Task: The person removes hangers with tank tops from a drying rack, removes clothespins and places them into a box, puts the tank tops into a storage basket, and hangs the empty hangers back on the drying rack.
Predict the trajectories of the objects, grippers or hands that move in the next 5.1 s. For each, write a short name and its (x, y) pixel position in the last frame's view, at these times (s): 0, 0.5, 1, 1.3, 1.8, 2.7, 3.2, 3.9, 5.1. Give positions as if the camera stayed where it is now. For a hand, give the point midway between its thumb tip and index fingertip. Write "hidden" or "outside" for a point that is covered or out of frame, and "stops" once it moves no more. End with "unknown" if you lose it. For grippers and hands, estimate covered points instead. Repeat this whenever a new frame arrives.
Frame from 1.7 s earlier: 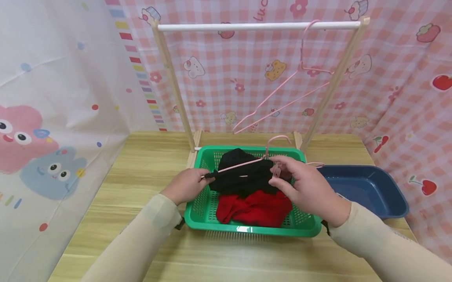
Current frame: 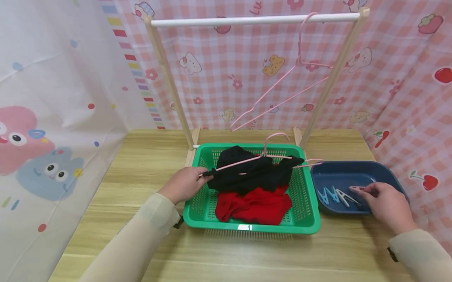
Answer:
right hand: (355, 192) (355, 193) (352, 194) (350, 196) (350, 196) (350, 196) (353, 194) (339, 177) (291, 162)

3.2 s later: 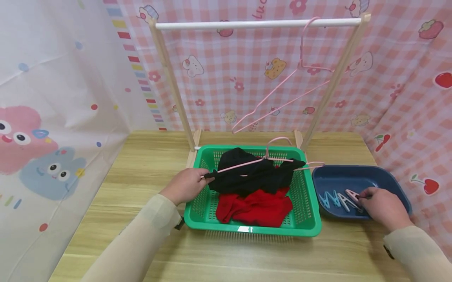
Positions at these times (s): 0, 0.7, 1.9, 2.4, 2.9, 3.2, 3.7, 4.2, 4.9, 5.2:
pink clothespin: (353, 195) hidden (363, 198) stops
right hand: (354, 197) (340, 180) (292, 164) (293, 164) (296, 163) (297, 164) (297, 164) (299, 163) (299, 162) (290, 164)

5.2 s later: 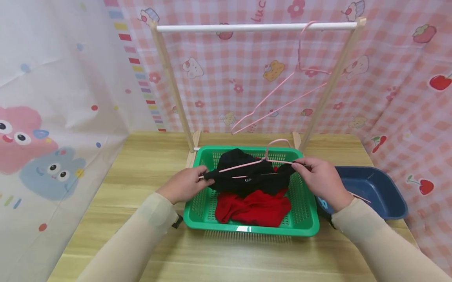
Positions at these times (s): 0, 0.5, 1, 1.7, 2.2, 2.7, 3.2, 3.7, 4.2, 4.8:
pink wire hanger: (262, 162) (259, 161) (248, 156) (238, 153) (239, 153) (241, 153) (242, 154) (244, 156) (245, 157) (247, 160)
left hand: (210, 181) (208, 181) (196, 179) (191, 178) (192, 178) (194, 178) (195, 179) (197, 180) stops
right hand: (288, 164) (293, 162) (302, 161) (306, 161) (304, 164) (299, 168) (290, 173) (280, 182) (274, 191) (271, 196)

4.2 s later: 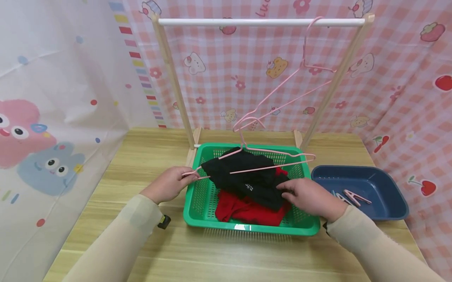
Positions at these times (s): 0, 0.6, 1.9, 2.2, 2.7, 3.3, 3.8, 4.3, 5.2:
pink wire hanger: (246, 155) (248, 158) (252, 159) (254, 158) (257, 157) (264, 160) (267, 159) (273, 158) (279, 157)
left hand: (198, 179) (199, 180) (203, 178) (204, 179) (206, 170) (215, 178) (216, 181) (220, 184) (215, 185)
right hand: (275, 190) (272, 195) (279, 171) (279, 168) (273, 161) (263, 158) (266, 159) (273, 155) (279, 149)

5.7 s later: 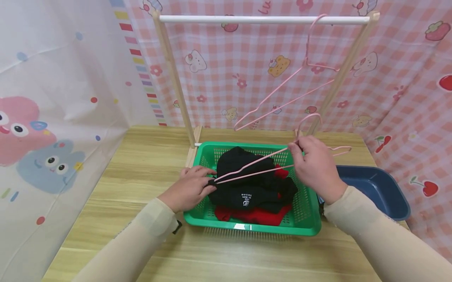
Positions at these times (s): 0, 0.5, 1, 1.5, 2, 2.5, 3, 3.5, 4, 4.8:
pink wire hanger: (284, 156) (284, 157) (283, 154) (277, 153) (273, 140) (277, 115) (286, 96) (294, 84) (299, 79) (299, 83)
right hand: (285, 147) (289, 145) (285, 139) (279, 134) (275, 121) (282, 97) (289, 78) (299, 64) (305, 59) (303, 62)

